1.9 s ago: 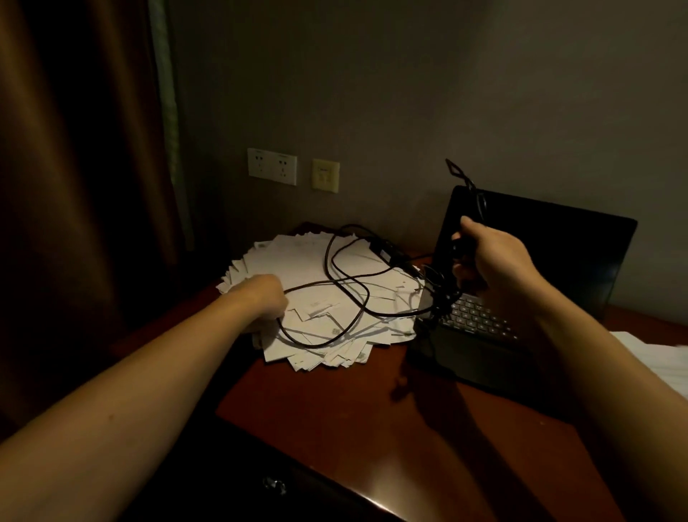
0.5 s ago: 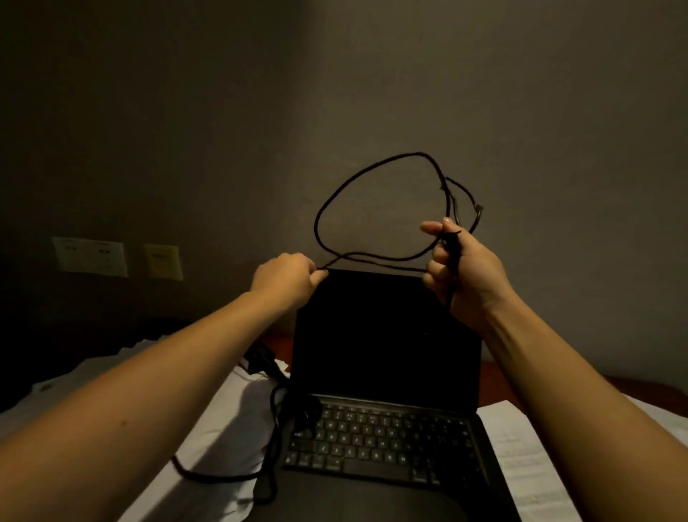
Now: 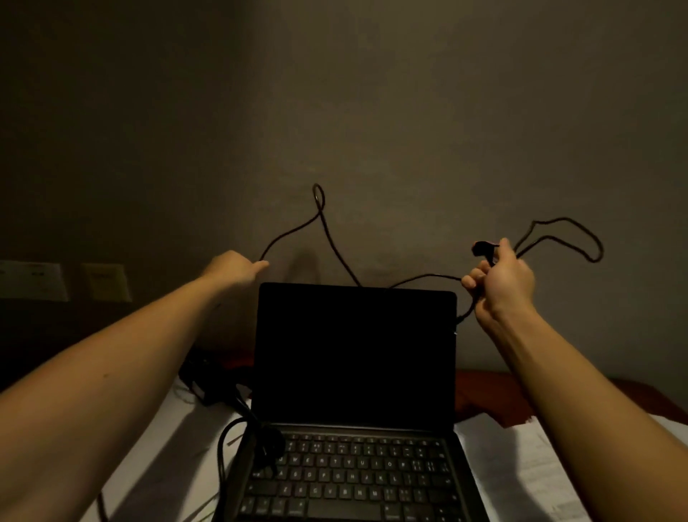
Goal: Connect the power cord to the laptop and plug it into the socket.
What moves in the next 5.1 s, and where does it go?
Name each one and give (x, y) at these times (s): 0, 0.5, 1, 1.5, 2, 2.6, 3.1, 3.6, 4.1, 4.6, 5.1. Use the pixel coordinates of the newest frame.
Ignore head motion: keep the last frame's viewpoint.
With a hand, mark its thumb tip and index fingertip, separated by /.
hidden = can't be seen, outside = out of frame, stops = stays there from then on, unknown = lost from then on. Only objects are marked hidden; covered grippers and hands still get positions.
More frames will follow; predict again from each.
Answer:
black power cord with adapter: (328, 237) (344, 251) (493, 363) (501, 372) (464, 377) (485, 403) (497, 415) (473, 415) (468, 413) (450, 410) (457, 413)
left hand: (267, 263)/(246, 285) (257, 340)/(238, 350) (344, 372)/(318, 380) (553, 468)/(554, 482) (470, 394)/(481, 401) (514, 467)/(510, 437) (526, 474)/(538, 495) (500, 483)/(495, 495) (469, 481)/(459, 441) (466, 480)/(458, 438) (491, 511)/(489, 487)
right hand: (501, 244)/(479, 252) (477, 324)/(474, 337) (523, 359)/(506, 367) (557, 381)/(552, 385) (567, 410)/(561, 367) (509, 448)/(495, 425) (525, 447)/(508, 405) (519, 503)/(499, 480) (496, 482)/(479, 459) (480, 476)/(465, 456) (495, 492)/(477, 454)

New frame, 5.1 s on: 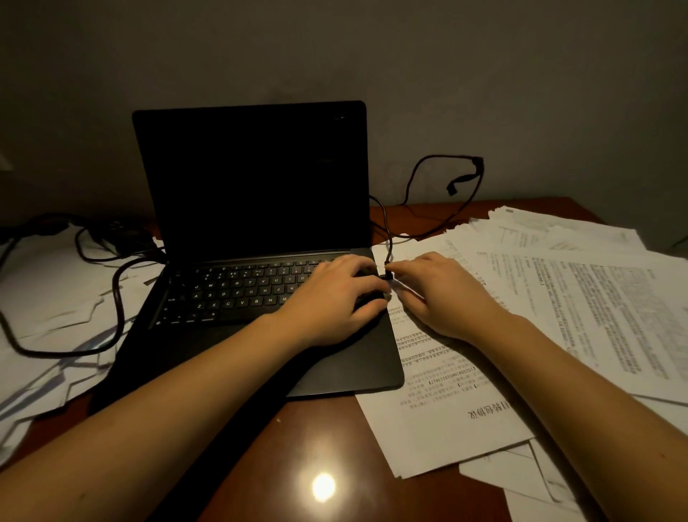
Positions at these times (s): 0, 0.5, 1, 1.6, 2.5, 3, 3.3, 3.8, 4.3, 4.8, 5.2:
black power cord with adapter: (389, 248) (122, 238) (122, 238) (122, 238) (122, 234) (127, 236) (135, 233) (132, 236) (100, 231) (3, 256) (48, 272)
left hand: (386, 296)/(391, 283) (375, 292)/(371, 262) (367, 293)/(366, 265) (159, 308)/(174, 266) outside (38, 292)/(46, 266) (36, 273)/(49, 267) outside outside outside outside
right hand: (394, 284)/(384, 260) (387, 290)/(389, 268) (381, 292)/(392, 272) (180, 321)/(199, 270) (25, 299)/(33, 301) (155, 256)/(162, 259) (95, 279)/(138, 275) (81, 222)/(85, 243) outside outside outside

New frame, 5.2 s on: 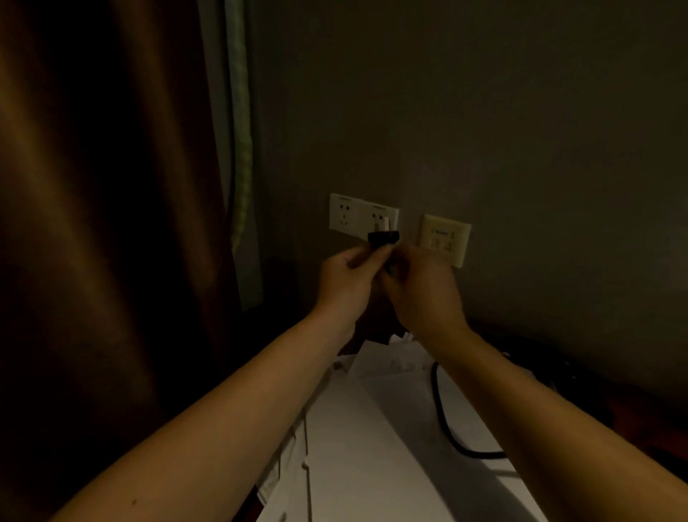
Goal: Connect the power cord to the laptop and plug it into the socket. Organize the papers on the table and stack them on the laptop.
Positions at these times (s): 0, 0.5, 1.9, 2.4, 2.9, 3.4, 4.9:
black power cord with adapter: (434, 371) (426, 358) (410, 346) (410, 347) (407, 335) (404, 321) (493, 333)
stack of printed papers: (382, 452) (382, 452) (382, 452) (382, 452) (382, 452) (382, 452) outside
left hand: (386, 247)/(390, 249) (376, 250)/(379, 261) (370, 237)/(354, 229) (365, 238)/(358, 238) unknown
right hand: (379, 263)/(379, 256) (378, 257)/(381, 278) (376, 235)/(382, 246) (369, 231)/(384, 244) unknown

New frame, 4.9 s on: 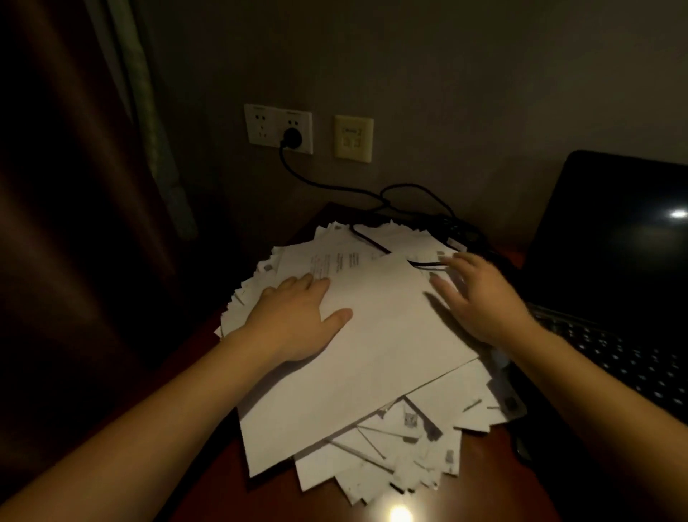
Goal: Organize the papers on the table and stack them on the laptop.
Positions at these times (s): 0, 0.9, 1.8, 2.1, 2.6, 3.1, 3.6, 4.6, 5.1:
stack of printed papers: (349, 350) (370, 353) (394, 327) (418, 266) (390, 268) (456, 247) (494, 196) (638, 362) outside
left hand: (348, 307)/(327, 272) (379, 331)/(361, 259) (355, 275)/(350, 256) (340, 243)/(337, 245) (349, 215)/(358, 210) (378, 190)/(378, 194) (431, 174)/(393, 150) (514, 303)/(517, 261) (602, 402)/(616, 398)
right hand: (432, 276)/(438, 253) (417, 330)/(451, 270) (481, 285)/(536, 233) (481, 285)/(482, 285) (561, 276)/(554, 293) (609, 211)/(526, 231) (555, 217)/(553, 182) (684, 361)/outside outside

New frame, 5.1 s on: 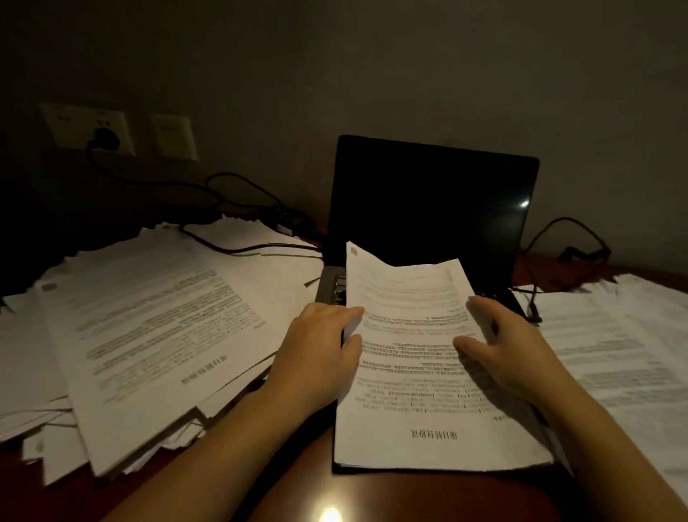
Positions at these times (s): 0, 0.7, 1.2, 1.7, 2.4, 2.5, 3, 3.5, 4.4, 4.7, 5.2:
stack of printed papers: (421, 361) (399, 334) stops
stack of printed papers: (151, 328) (151, 328) (151, 328) (190, 355) (259, 347) (263, 336) (228, 352) (175, 351) (138, 355) (120, 318) (163, 348)
left hand: (359, 327)/(374, 323) (366, 337)/(359, 307) (187, 309)/(166, 272) (171, 354)/(166, 305) (146, 276)/(129, 262) (145, 278)/(128, 278) (121, 302)/(106, 291) (79, 316)/(92, 292) (62, 330)/(66, 307) (10, 291)/(40, 261) (81, 333)/(91, 306)
right hand: (454, 340)/(469, 295) (434, 338)/(448, 314) (241, 305)/(254, 296) (224, 322)/(265, 283) (292, 305)/(304, 253) (300, 291)/(320, 247) (251, 301)/(293, 256) (228, 309)/(266, 260) (208, 324)/(231, 315) (189, 303)/(220, 292) (227, 298)/(256, 238)

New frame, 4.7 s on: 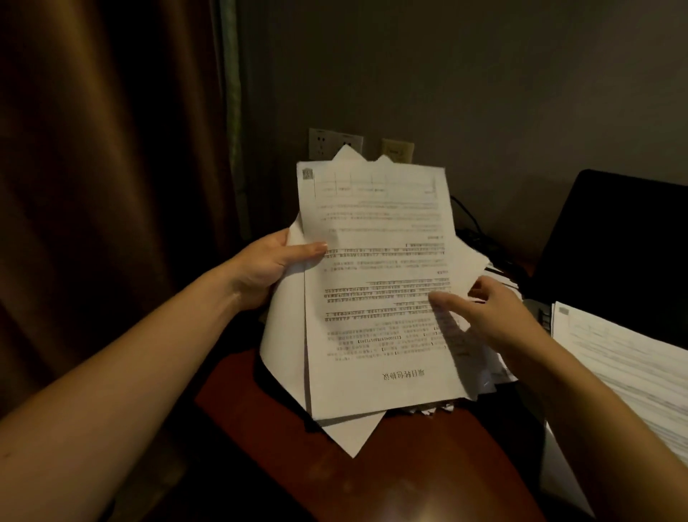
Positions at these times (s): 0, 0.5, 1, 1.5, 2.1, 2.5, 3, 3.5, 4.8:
stack of printed papers: (376, 291) (390, 325) (421, 299) (431, 307) (429, 301) (436, 275) (448, 247) (425, 276) (468, 248)
left hand: (326, 251)/(335, 236) (340, 294)/(342, 277) (357, 262)/(359, 271) (361, 291)/(338, 252) (349, 254)/(349, 256) (384, 261)/(389, 239) (369, 231)/(380, 208) (358, 257)/(364, 241) (404, 242)/(405, 237)
right hand: (427, 294)/(446, 293) (453, 300)/(481, 254) (493, 282)/(494, 293) (477, 321)/(522, 271) (491, 313)/(498, 319) (478, 291)/(498, 277) (507, 264)/(559, 197) (491, 270)/(480, 257) (534, 244)/(541, 240)

